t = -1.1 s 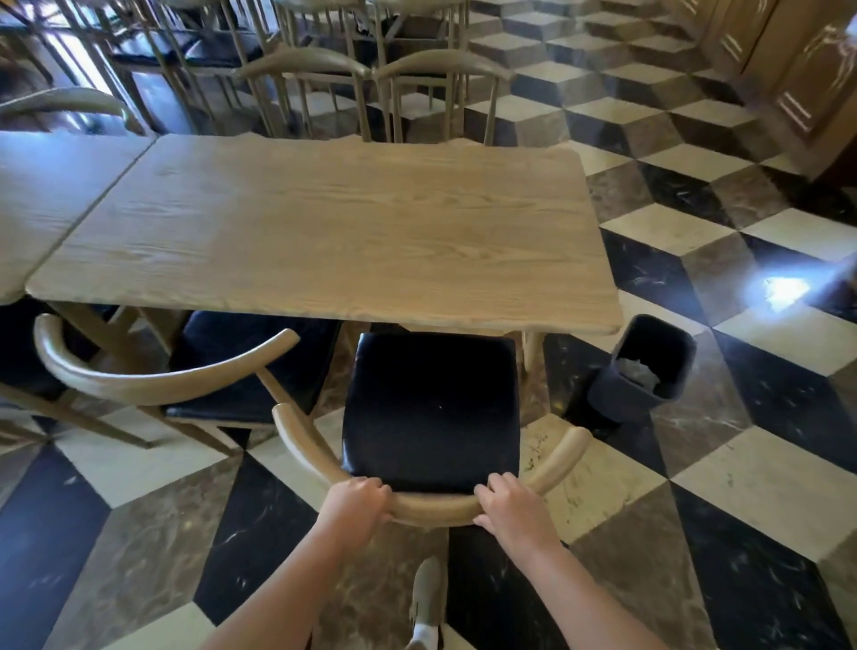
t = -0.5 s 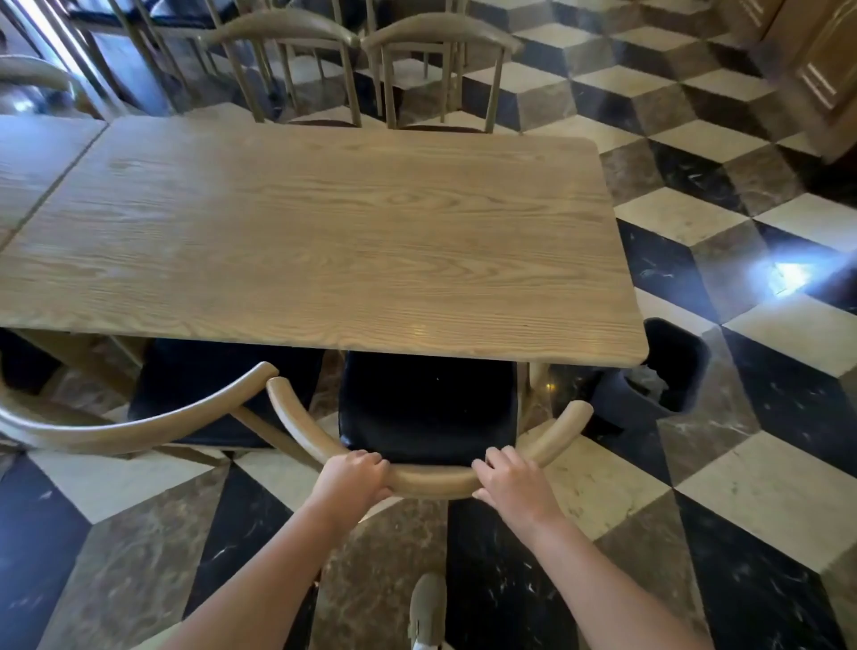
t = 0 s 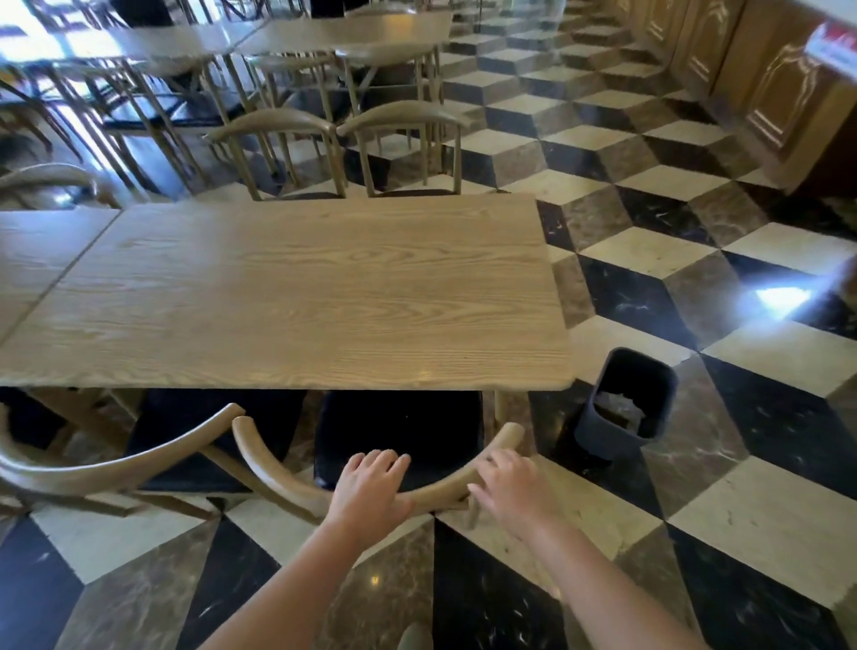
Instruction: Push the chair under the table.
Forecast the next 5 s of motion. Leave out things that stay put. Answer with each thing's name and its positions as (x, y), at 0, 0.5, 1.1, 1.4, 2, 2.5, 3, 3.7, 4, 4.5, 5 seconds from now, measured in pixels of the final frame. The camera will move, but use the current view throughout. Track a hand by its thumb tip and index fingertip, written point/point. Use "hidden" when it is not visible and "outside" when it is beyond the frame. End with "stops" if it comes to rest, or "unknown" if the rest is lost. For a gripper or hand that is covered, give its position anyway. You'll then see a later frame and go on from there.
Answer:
wooden chair with black seat: (395, 445) (381, 455) stops
left hand: (410, 501)/(403, 464) (747, 479)/(715, 455) outside outside (821, 180)/(799, 182) (684, 115)/(669, 120) (604, 82)/(593, 89) (500, 67)/(492, 75) (458, 68)/(451, 77) (426, 82)/(424, 91) (416, 100)/(415, 108)
right hand: (467, 478)/(472, 457) (797, 471)/(786, 449) outside outside (844, 166)/(835, 169) (700, 103)/(693, 105) (614, 74)/(607, 75) (507, 55)/(497, 56) (464, 58)/(455, 60) (415, 79)/(409, 81) (399, 103)/(399, 109)

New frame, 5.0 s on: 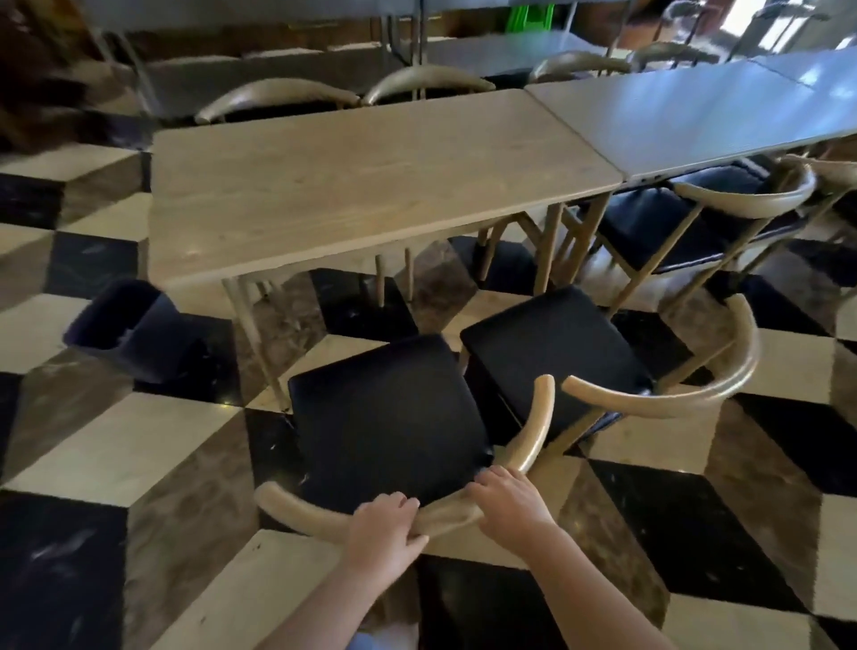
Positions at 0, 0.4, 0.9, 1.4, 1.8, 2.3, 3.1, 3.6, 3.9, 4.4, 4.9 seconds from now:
wooden chair with black seat: (388, 432) (399, 431) (380, 385) (350, 325) (340, 317) (342, 309) (361, 308) stops
wooden chair with black seat: (569, 359) (569, 359) (569, 359) (569, 359) (569, 359) (569, 359) (569, 359) (569, 367) (565, 368) (543, 339) (512, 306)
left hand: (431, 529)/(423, 500) (432, 549)/(412, 528) (395, 470)/(373, 451) (342, 354)/(326, 339) (322, 327)/(308, 314) (335, 323)/(322, 297) (666, 359)/(646, 346) (715, 395)/(684, 383) (704, 392)/(674, 383) (662, 349)/(635, 347) (600, 290)/(579, 288)
right hand: (479, 509)/(462, 481) (478, 494)/(473, 482) (441, 429)/(440, 419) (382, 328)/(384, 322) (374, 321)/(372, 304) (368, 301)/(361, 283) (676, 330)/(662, 320) (748, 381)/(722, 367) (737, 377)/(719, 369) (693, 338)/(677, 331) (627, 282)/(615, 278)

